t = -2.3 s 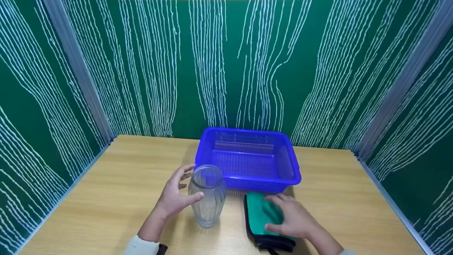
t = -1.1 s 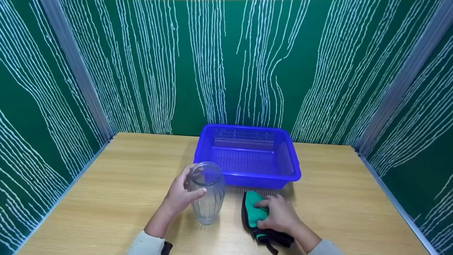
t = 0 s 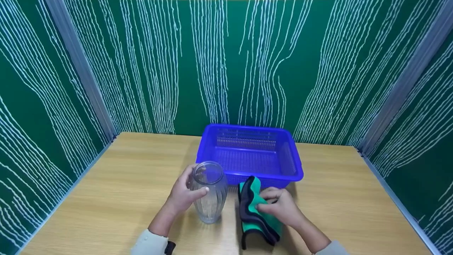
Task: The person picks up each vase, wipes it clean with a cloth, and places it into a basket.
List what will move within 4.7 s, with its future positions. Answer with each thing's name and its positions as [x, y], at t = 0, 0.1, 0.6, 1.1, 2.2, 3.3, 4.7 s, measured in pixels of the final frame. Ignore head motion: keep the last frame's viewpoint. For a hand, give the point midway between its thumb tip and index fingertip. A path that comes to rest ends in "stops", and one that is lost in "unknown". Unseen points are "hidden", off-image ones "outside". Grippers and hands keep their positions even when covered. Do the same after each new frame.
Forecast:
green cloth with black trim: [258, 212] [255, 207] [237, 186] [220, 188] [221, 192] [222, 194] [222, 207]
right hand: [265, 202] [263, 198] [251, 177] [236, 176] [234, 174] [231, 174] [232, 191]

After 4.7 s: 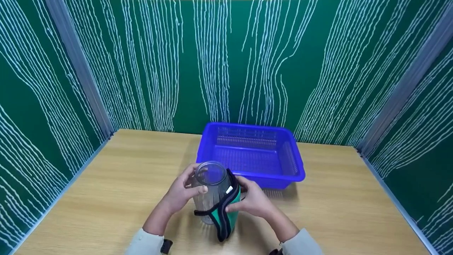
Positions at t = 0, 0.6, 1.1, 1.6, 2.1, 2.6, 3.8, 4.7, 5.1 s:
green cloth with black trim: [225, 208] [226, 215] [226, 218] [227, 217] [227, 212] [228, 206] [230, 198] stops
right hand: [235, 191] [234, 197] [234, 201] [234, 200] [236, 194] [237, 189] [239, 181] [236, 179] [236, 184]

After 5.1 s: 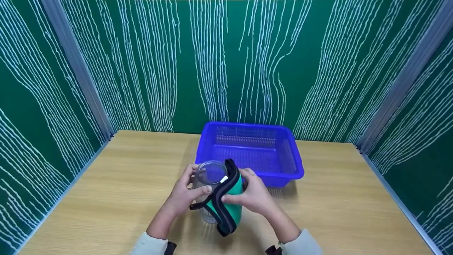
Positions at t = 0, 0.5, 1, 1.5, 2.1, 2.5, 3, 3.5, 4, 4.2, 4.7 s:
green cloth with black trim: [225, 198] [226, 203] [226, 211] [227, 216] [227, 219] [228, 219] [228, 219] [228, 212] [228, 205] [228, 203] [227, 198]
right hand: [234, 182] [235, 188] [236, 197] [235, 200] [235, 203] [235, 204] [235, 202] [236, 197] [237, 188] [237, 186] [236, 181]

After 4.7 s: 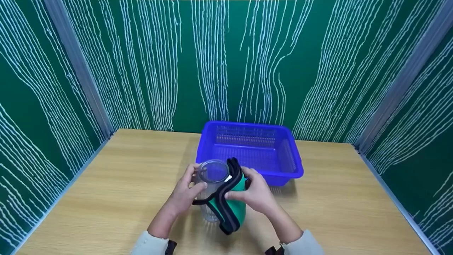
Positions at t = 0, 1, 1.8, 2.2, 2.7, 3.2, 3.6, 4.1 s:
green cloth with black trim: [228, 196] [225, 199] [224, 206] [224, 212] [225, 219] [227, 218] [227, 213] [228, 207]
right hand: [237, 179] [235, 179] [236, 190] [237, 195] [236, 200] [236, 200] [237, 197] [238, 191]

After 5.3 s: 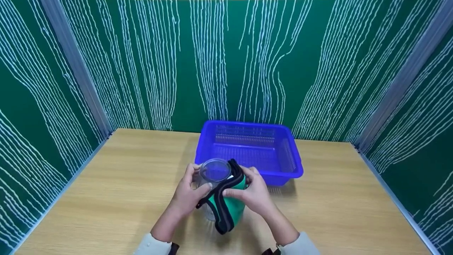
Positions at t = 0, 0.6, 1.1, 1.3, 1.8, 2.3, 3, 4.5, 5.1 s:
green cloth with black trim: [227, 196] [228, 199] [227, 203] [227, 205] [226, 214] [228, 220] [228, 220] [228, 204] [228, 196]
right hand: [237, 177] [237, 182] [237, 186] [237, 191] [236, 197] [238, 202] [237, 202] [239, 186] [237, 176]

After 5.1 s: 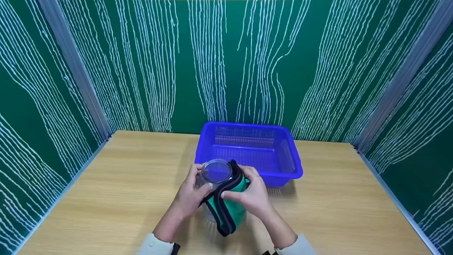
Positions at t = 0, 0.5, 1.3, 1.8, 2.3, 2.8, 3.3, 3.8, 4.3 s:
green cloth with black trim: [227, 198] [227, 199] [228, 203] [228, 205] [228, 209] [227, 215] [227, 220] stops
right hand: [236, 178] [237, 180] [237, 187] [237, 190] [237, 195] [237, 201] [237, 206] [237, 208] [237, 201]

